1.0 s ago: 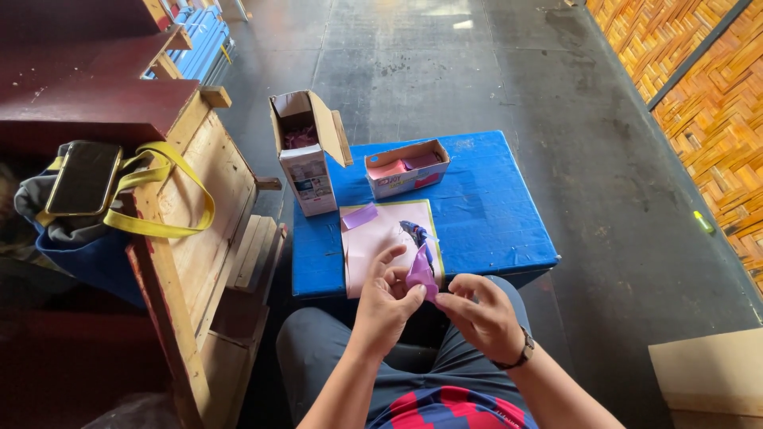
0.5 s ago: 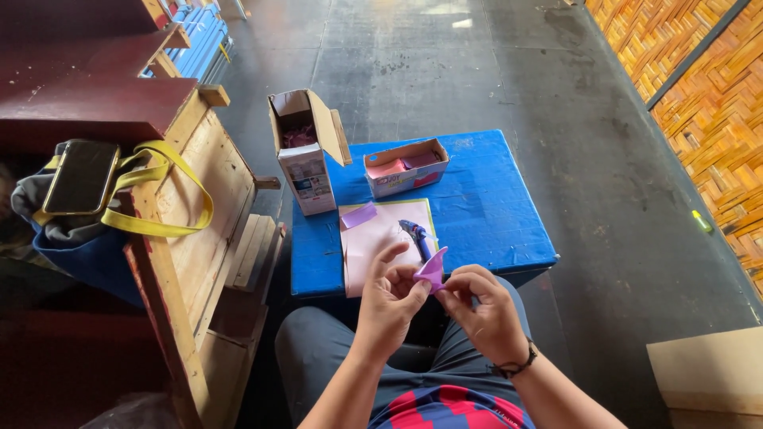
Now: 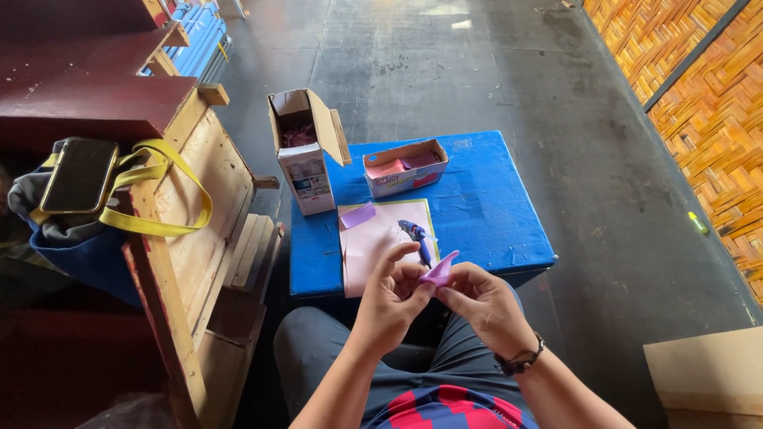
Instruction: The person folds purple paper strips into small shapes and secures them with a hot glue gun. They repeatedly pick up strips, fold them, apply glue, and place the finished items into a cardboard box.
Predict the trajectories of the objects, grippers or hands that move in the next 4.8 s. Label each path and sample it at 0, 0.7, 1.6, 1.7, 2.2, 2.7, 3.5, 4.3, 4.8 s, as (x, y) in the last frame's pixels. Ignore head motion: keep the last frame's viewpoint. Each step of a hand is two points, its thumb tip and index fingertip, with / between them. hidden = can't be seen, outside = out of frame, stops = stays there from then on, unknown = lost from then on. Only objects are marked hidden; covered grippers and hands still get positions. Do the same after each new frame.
purple paper strip: (438, 273) (440, 284) (428, 275) (428, 275) (427, 278) (433, 285) (436, 282) (442, 291) (439, 296)
left hand: (434, 287)/(422, 248) (440, 293)/(433, 261) (435, 290)/(440, 285) (435, 290)/(440, 286) (430, 290)/(436, 287) (437, 299)/(440, 302) (435, 294)/(436, 298) stops
right hand: (439, 291)/(436, 282) (452, 267)/(448, 268) (446, 287)/(444, 277) (445, 287)/(442, 277) (457, 283)/(442, 270) (440, 287)/(436, 287) (444, 290)/(439, 290) (447, 282)/(442, 295) (444, 291)/(442, 300)

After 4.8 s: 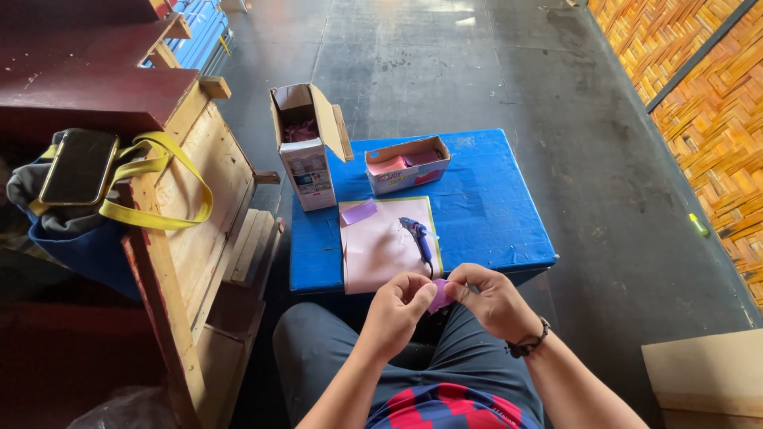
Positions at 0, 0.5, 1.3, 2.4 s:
left hand: (432, 287)/(433, 294) (432, 284)/(434, 285) (451, 307)/(452, 300) (445, 299)/(442, 304)
right hand: (446, 288)/(444, 297) (447, 290)/(445, 295) (440, 294)/(442, 295) (452, 283)/(439, 276)

